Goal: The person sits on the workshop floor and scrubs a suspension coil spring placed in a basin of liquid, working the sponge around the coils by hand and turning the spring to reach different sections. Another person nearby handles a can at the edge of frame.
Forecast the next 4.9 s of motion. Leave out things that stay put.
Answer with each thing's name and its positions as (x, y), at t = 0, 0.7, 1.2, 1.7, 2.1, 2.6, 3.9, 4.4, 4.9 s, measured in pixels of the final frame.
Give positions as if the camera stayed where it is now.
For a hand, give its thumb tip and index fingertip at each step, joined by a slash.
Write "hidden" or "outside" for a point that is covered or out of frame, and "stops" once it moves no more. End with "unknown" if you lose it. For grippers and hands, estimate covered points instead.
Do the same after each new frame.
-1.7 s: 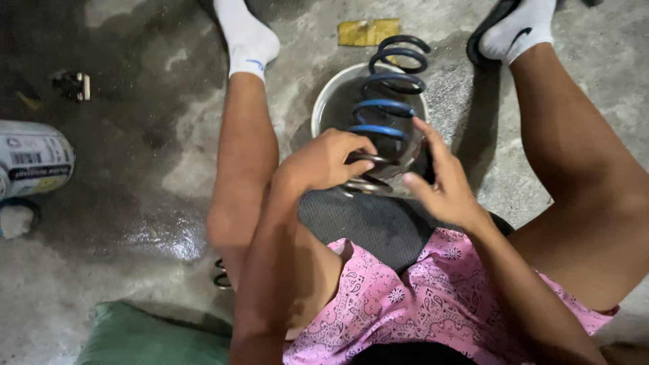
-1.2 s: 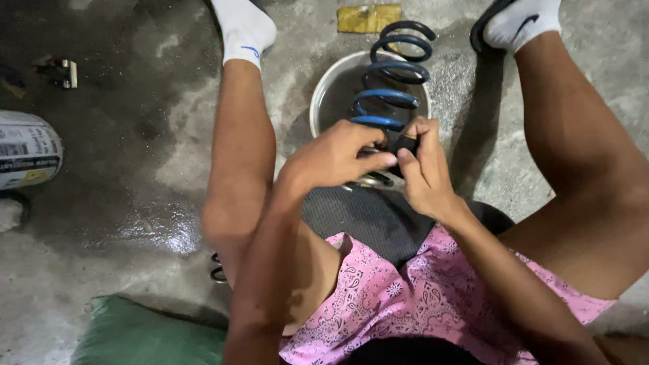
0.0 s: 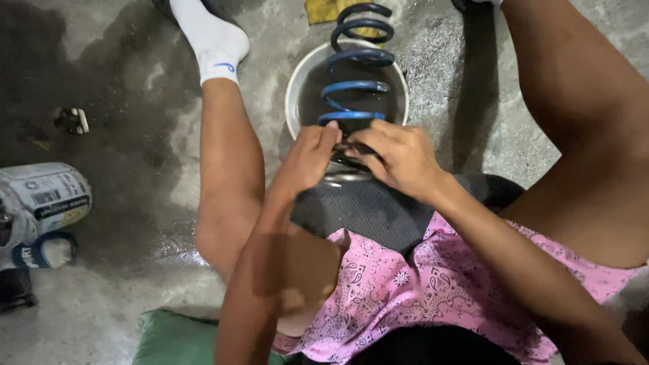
folded black and yellow sandpaper: (359, 145) (362, 146) (353, 145) (361, 148) (382, 140) stops
right hand: (358, 156)/(358, 141) (355, 154)/(364, 145) (352, 155)/(374, 145) (347, 155)/(374, 145) (364, 150)/(368, 140) (359, 150)/(374, 138) (365, 153)/(376, 142) (363, 151)/(374, 140) (372, 149)/(376, 139)

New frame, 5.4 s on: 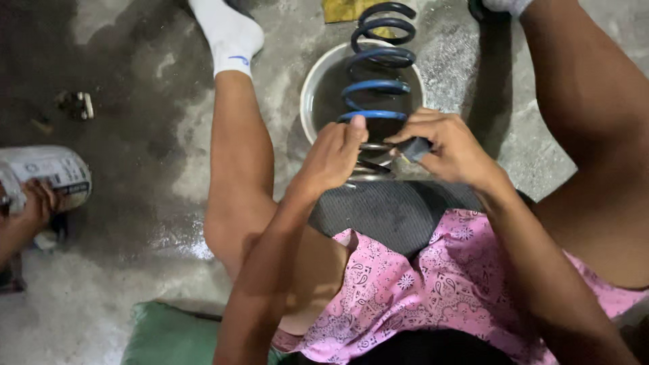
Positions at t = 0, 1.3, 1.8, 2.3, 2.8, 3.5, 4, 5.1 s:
blue and black coil spring: (377, 94) (376, 92) (375, 95) (371, 95) (371, 95) (371, 95) (394, 95) (381, 94)
folded black and yellow sandpaper: (413, 149) (444, 132) (455, 112) (441, 116) (430, 119) (443, 111) (453, 123) (422, 131)
left hand: (361, 120)/(352, 152) (360, 117)/(356, 146) (334, 124)/(344, 147) (330, 89)/(337, 100) (355, 73)/(363, 78) (325, 83)/(320, 102) (412, 123)/(401, 139) (391, 152)/(379, 151)
right hand: (403, 158)/(393, 141) (425, 132)/(428, 121) (446, 118)/(450, 109) (431, 122)/(437, 111) (417, 125)/(425, 115) (433, 117)/(438, 107) (445, 133)/(450, 115) (438, 130)/(443, 129)

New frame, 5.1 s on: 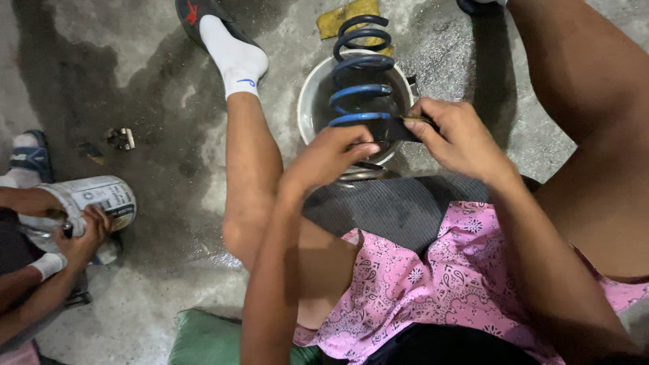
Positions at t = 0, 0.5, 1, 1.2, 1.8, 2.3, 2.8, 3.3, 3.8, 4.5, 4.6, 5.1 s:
folded black and yellow sandpaper: (400, 128) (361, 140) (349, 147) (372, 141) (388, 137) (399, 143) (415, 93) (394, 91) (396, 119) (407, 122) (405, 122) (411, 112)
left hand: (373, 150)/(364, 150) (344, 125)/(348, 155) (328, 119)/(347, 145) (325, 120)/(349, 154) (322, 116)/(346, 145) (322, 116)/(348, 148) (333, 123)/(340, 141) (332, 118)/(329, 144) (333, 119)/(330, 141) (340, 122)/(339, 144) (342, 123)/(338, 147) (336, 123)/(327, 131)
right hand: (413, 125)/(419, 123) (364, 146)/(364, 135) (351, 150)/(351, 140) (365, 147)/(356, 139) (380, 142)/(374, 138) (393, 150)/(382, 138) (422, 97)/(426, 82) (392, 97)/(387, 76) (392, 112)/(388, 108) (409, 133)/(416, 129) (411, 135)/(415, 127) (416, 100)/(426, 92)

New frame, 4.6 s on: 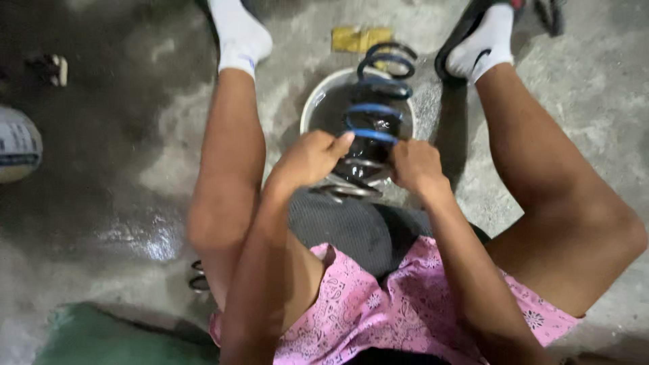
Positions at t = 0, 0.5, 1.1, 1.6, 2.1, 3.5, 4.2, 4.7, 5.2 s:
folded black and yellow sandpaper: (396, 155) (422, 149) (385, 138) (379, 154) (394, 156) (377, 155) (412, 148) (387, 155) (384, 155)
left hand: (351, 139)/(333, 160) (351, 138)/(337, 143) (378, 145)/(379, 122) (368, 130)/(374, 133) (366, 136)/(368, 136) (366, 131)/(367, 130) (365, 150)/(377, 141) (377, 157)/(377, 149) (371, 168)/(378, 154)
right hand: (398, 168)/(403, 163) (430, 140)/(440, 136) (394, 165)/(391, 147) (388, 180)/(382, 160) (391, 186)/(388, 149) (396, 187)/(374, 150) (415, 170)/(410, 146) (390, 179)/(385, 154) (399, 174)/(392, 159)

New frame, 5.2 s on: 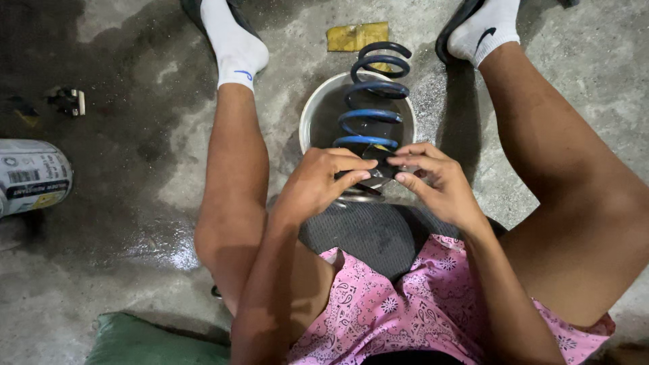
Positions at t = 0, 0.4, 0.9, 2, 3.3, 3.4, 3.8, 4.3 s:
folded black and yellow sandpaper: (380, 162) (367, 165) (367, 156) (393, 177) (388, 167) stops
left hand: (366, 179)/(373, 163) (350, 168)/(348, 163) (357, 174)/(361, 151) (376, 187)/(378, 161) (366, 177)/(371, 163) (365, 177)/(374, 162) (368, 180)/(381, 157) (368, 174)/(375, 155)
right hand: (399, 180)/(391, 165) (384, 206)/(371, 166) (380, 211)/(369, 164) (394, 194)/(398, 174) (398, 180)/(388, 166) (398, 178)/(391, 165) (396, 186)/(392, 163) (395, 189)/(380, 160)

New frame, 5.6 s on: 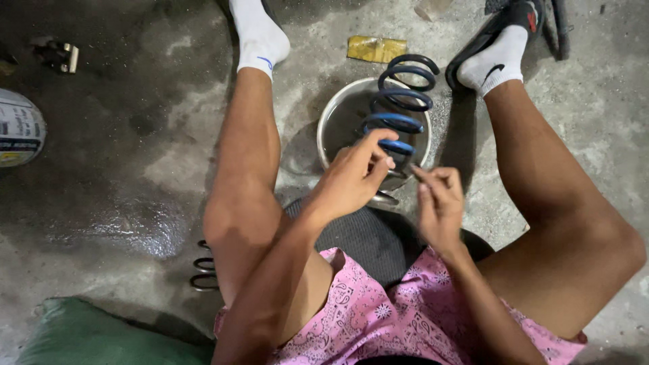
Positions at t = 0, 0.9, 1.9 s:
folded black and yellow sandpaper: (410, 168) (409, 181) (415, 175)
left hand: (388, 161)/(394, 138) (369, 148)/(371, 131) (367, 157)/(383, 134)

